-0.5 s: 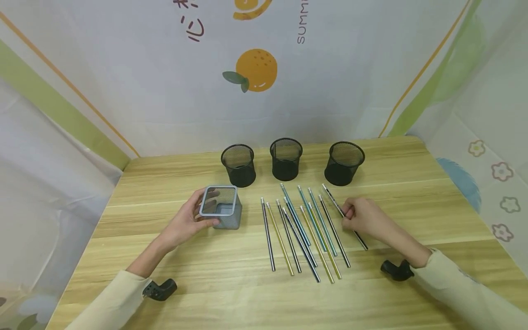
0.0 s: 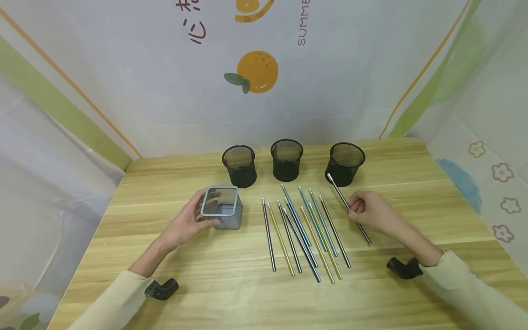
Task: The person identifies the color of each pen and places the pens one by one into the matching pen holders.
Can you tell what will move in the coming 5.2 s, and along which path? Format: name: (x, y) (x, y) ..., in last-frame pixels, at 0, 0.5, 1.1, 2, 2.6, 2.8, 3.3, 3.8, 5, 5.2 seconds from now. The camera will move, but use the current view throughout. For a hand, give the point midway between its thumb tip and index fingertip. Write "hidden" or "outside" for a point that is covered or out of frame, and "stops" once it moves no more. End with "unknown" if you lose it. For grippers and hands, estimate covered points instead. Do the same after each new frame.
black pencil: (349, 209) (353, 204) (358, 198) (368, 187) (380, 172) (383, 167) (392, 154) (394, 147) (399, 139) (397, 139)
right hand: (347, 211) (352, 207) (357, 202) (364, 194) (375, 180) (377, 176) (385, 164) (385, 157) (386, 145) (383, 145)

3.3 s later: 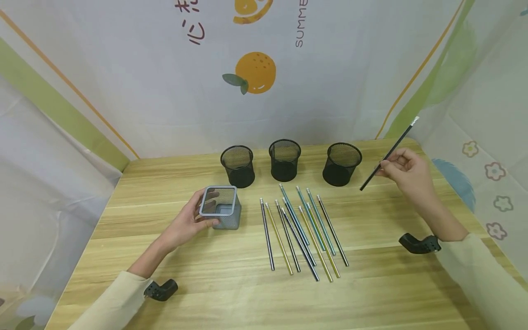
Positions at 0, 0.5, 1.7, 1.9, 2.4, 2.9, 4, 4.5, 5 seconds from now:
black pencil: (389, 154) (391, 147) (395, 139) (393, 139) (380, 143) (362, 158) stops
right hand: (381, 164) (381, 156) (382, 145) (380, 145) (371, 150) (363, 156) (355, 182) (349, 185) (343, 190)

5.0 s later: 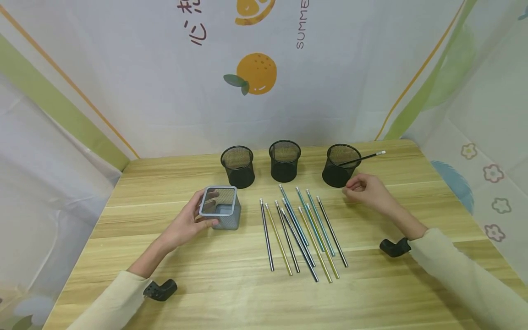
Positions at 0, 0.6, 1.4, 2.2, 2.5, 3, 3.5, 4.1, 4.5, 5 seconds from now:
black pencil: (332, 232) (332, 232) (332, 232) (335, 232) (338, 231) (342, 232) (350, 227) (357, 215) (358, 207) (357, 199)
right hand: (343, 191) (337, 195) (330, 202) (322, 214) (325, 215) (327, 216) (337, 210) (349, 198) (352, 191) (354, 185)

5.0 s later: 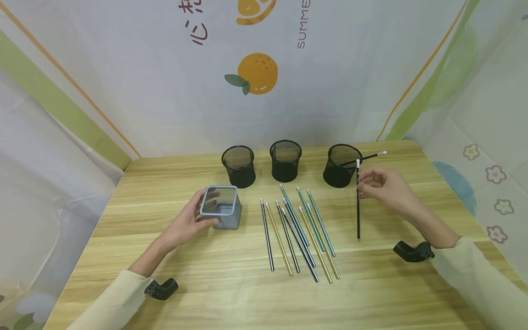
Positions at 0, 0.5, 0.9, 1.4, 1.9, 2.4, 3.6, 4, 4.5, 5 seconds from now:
black pencil: (358, 199) (364, 183) (371, 172) (386, 154) (393, 147) (396, 144) (360, 163) stops
right hand: (355, 185) (365, 171) (376, 161) (392, 148) (401, 142) (403, 139) (386, 146) (383, 147) (372, 153) (347, 174)

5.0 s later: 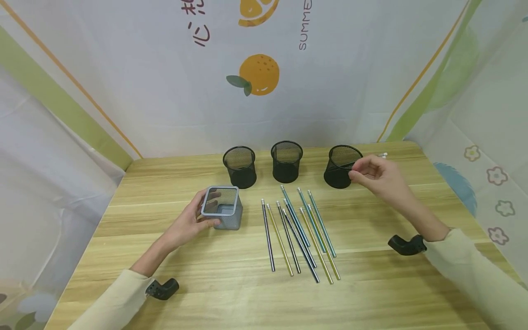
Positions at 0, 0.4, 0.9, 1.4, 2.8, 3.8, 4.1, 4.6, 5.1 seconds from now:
teal pencil: (323, 223) (323, 223) (323, 223) (323, 223) (325, 223) (335, 221) (336, 216) (334, 206) (335, 194)
right hand: (348, 175) (337, 184) (327, 195) (317, 201) (312, 202) (323, 198) (325, 193) (328, 183) (331, 171)

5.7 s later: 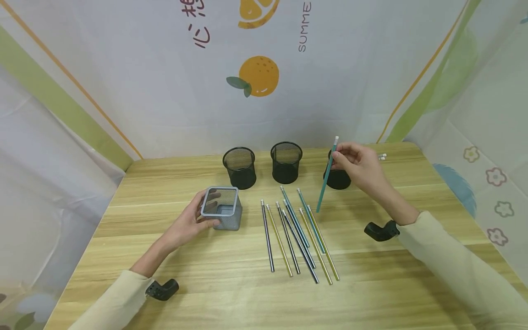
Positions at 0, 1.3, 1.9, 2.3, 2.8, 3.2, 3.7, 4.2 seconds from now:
teal pencil: (328, 174) (320, 140) (309, 145) (306, 149) (295, 160) stops
right hand: (330, 154) (328, 127) (315, 134) (310, 142) (307, 179) (311, 193) (312, 208) (311, 215)

